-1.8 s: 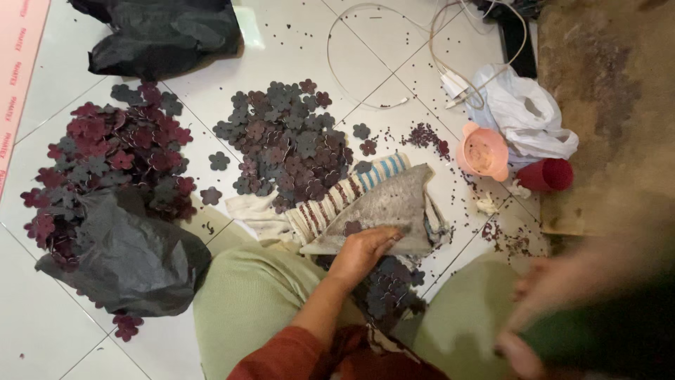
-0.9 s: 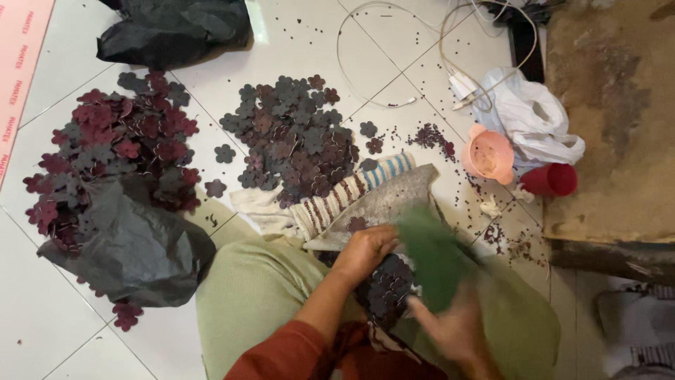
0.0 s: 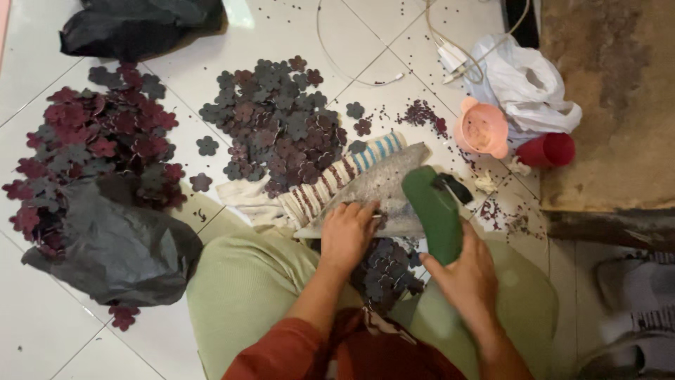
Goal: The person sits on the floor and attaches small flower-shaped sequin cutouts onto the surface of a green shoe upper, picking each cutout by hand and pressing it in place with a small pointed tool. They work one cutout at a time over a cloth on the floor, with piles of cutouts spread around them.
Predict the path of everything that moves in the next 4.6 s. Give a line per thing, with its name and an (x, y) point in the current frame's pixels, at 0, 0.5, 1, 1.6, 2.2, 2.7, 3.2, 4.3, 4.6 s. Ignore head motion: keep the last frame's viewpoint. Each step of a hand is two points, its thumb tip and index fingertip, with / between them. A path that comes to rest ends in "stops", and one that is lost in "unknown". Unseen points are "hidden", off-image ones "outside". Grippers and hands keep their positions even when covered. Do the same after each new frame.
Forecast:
green shoe last: (435, 212) (421, 207) (420, 201) (419, 199) (418, 198) (419, 198) (591, 330) (418, 229) (568, 323)
thin metal hole punch: (374, 215) (316, 184) (333, 206) (353, 198) (360, 200) (374, 210) (382, 213) (389, 211) (391, 210)
dark brown flower cutout: (378, 218) (311, 177) hidden hidden hidden hidden hidden hidden hidden
maroon flower cutout: (348, 210) (348, 210) (347, 212) (377, 217) stops
left hand: (375, 220)/(375, 203) (320, 192)/(313, 181) (340, 208)/(334, 206) (361, 202)/(356, 199) (368, 196)/(368, 191) (378, 212)/(380, 204) (379, 220)/(384, 207) (384, 220)/(384, 213) (386, 220)/(390, 208)
right hand: (425, 259)/(464, 219) (413, 251)/(450, 210) (408, 246)/(445, 205) (403, 245)/(443, 205) (403, 244)/(443, 203) (405, 245)/(444, 205) (459, 310)/(488, 265) (417, 282)/(448, 241) (433, 299)/(475, 254)

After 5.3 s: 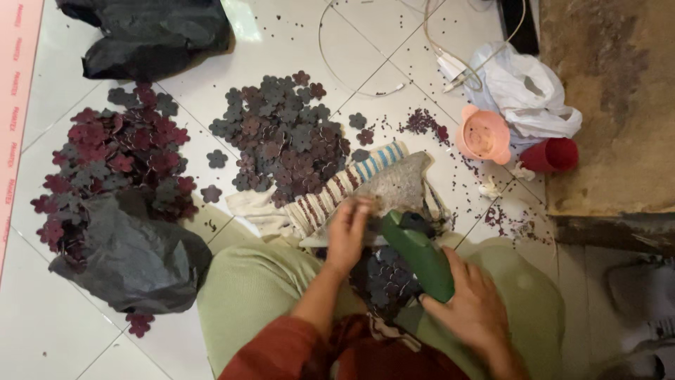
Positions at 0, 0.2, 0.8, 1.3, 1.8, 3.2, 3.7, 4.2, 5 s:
green shoe last: (419, 253) (423, 229) (409, 196) stops
thin metal hole punch: (365, 204) (362, 207) (305, 191) (371, 214) (360, 218) stops
maroon flower cutout: (380, 225) (380, 225) (312, 182) hidden hidden hidden hidden hidden hidden
crumpled black plastic bag: (135, 255) (135, 255) (135, 255) (135, 255) (135, 255) hidden hidden hidden (141, 227)
left hand: (363, 206)/(368, 204) (362, 215)/(359, 203) (320, 189)/(315, 185) (370, 222)/(372, 208) (262, 195)/(245, 178) unknown
right hand: (424, 300)/(448, 243) (419, 274)/(453, 229) (396, 244)/(403, 236) (377, 262)/(383, 257) (372, 259)/(373, 252) (352, 138)/(339, 125) (347, 139)/(340, 127) (352, 133)/(345, 118) (413, 106)/(416, 101)

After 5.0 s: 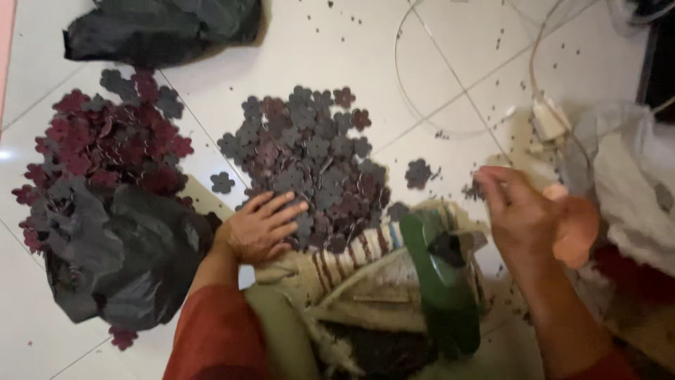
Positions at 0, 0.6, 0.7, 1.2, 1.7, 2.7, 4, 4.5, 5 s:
cream cloth with stripes: (322, 272) (322, 272) (322, 272) (322, 272) (322, 272) (308, 281) (313, 267) (312, 260) (311, 268)
left hand: (296, 247)/(301, 222) (302, 241)/(300, 209) (289, 242)/(291, 205) outside outside/(374, 369) outside/(383, 373) (388, 311)/(392, 277) stops
right hand: (482, 177)/(488, 170) (494, 361)/(514, 336) (496, 376)/outside outside outside outside/(295, 379) outside outside (398, 376)/(426, 334)

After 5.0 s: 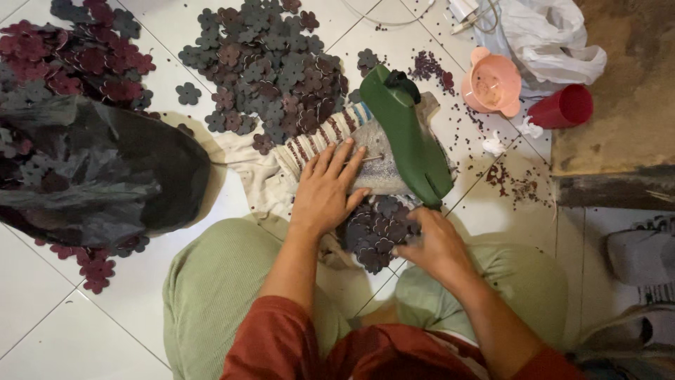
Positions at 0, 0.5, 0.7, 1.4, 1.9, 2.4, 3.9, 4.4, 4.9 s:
thin metal hole punch: (365, 159) (365, 159) (365, 159) (365, 159) (365, 159) (363, 159) (353, 161) (344, 159) (355, 151)
small heap of dark flower cutouts: (378, 230) (369, 227) (368, 225) (364, 223) (373, 226) (367, 225) stops
left hand: (367, 190)/(361, 147) (361, 187)/(353, 142) (353, 175)/(346, 140) (342, 171)/(333, 136) (370, 205)/(370, 182) (340, 176)/(342, 162) (340, 168)/(346, 154) (342, 160)/(346, 138) (355, 167)/(356, 159)
right hand: (391, 255)/(408, 210) (379, 270)/(392, 203) (384, 252)/(394, 199) (397, 229)/(404, 200) (390, 264)/(397, 239) (387, 234)/(397, 214) (374, 183)/(369, 171) (384, 194)/(385, 175) (412, 161)/(425, 133)

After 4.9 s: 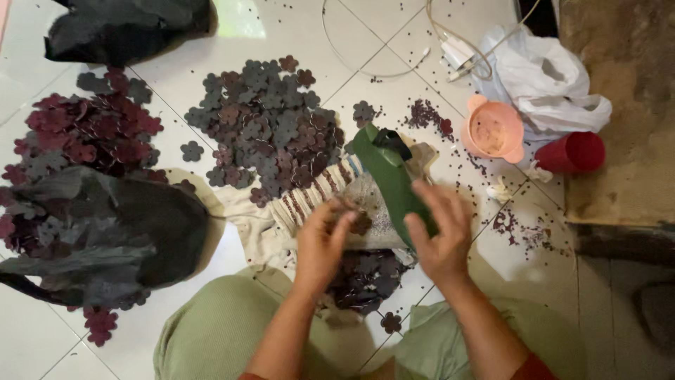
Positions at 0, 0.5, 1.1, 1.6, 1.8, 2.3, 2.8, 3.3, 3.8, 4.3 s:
green shoe last: (392, 186) (393, 185) (393, 183) (409, 195) (592, 262) (404, 234) (408, 229) (597, 273) (421, 247) (418, 235)
thin metal hole punch: (346, 208) (348, 213) (350, 215) (368, 217) (373, 214) (376, 213) (379, 213) (383, 212) (367, 204) (352, 197)
maroon flower cutout: (360, 223) (360, 223) (360, 223) (360, 223) hidden hidden hidden hidden hidden (353, 205)
left hand: (350, 220)/(351, 212) (344, 218)/(337, 209) (354, 224)/(354, 214) (363, 227)/(366, 214) (371, 227)/(371, 216) (368, 229)/(372, 216) (370, 226)/(370, 220) (373, 225)/(375, 211) (363, 215)/(363, 204) (349, 206)/(355, 201)
right hand: (406, 217)/(418, 188) (403, 208)/(427, 178) (395, 211)/(426, 175) (414, 255)/(447, 200) (469, 307)/(491, 244) (408, 302)/(434, 237) (414, 293)/(454, 233) (448, 310)/(498, 250) (425, 301)/(456, 239) (421, 290)/(452, 232)

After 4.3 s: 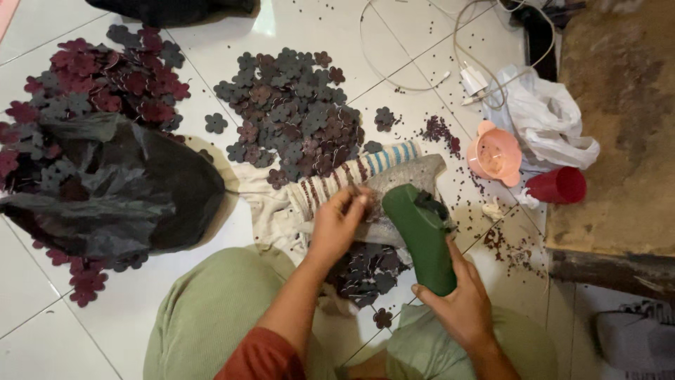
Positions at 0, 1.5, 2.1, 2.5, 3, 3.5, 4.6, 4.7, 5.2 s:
green shoe last: (421, 237) (423, 221) (422, 222) (422, 220) (423, 220) (422, 220) (412, 237) (412, 241) (417, 234)
thin metal hole punch: (361, 194) (371, 224) (368, 212) (359, 184) (359, 196) (366, 203) hidden hidden hidden
left hand: (361, 200)/(366, 198) (379, 241)/(365, 226) (372, 216)/(365, 213) (364, 194)/(366, 182) (365, 204)/(366, 197) (369, 210)/(365, 206) (377, 224)/(377, 220) (375, 226)/(376, 221) (381, 223)/(379, 218)
right hand: (417, 288)/(452, 239) (413, 272)/(451, 226) (411, 271)/(453, 225) (412, 271)/(452, 224) (411, 271)/(452, 224) (411, 271)/(453, 224) (415, 301)/(454, 237) (417, 307)/(452, 241) (421, 290)/(460, 233)

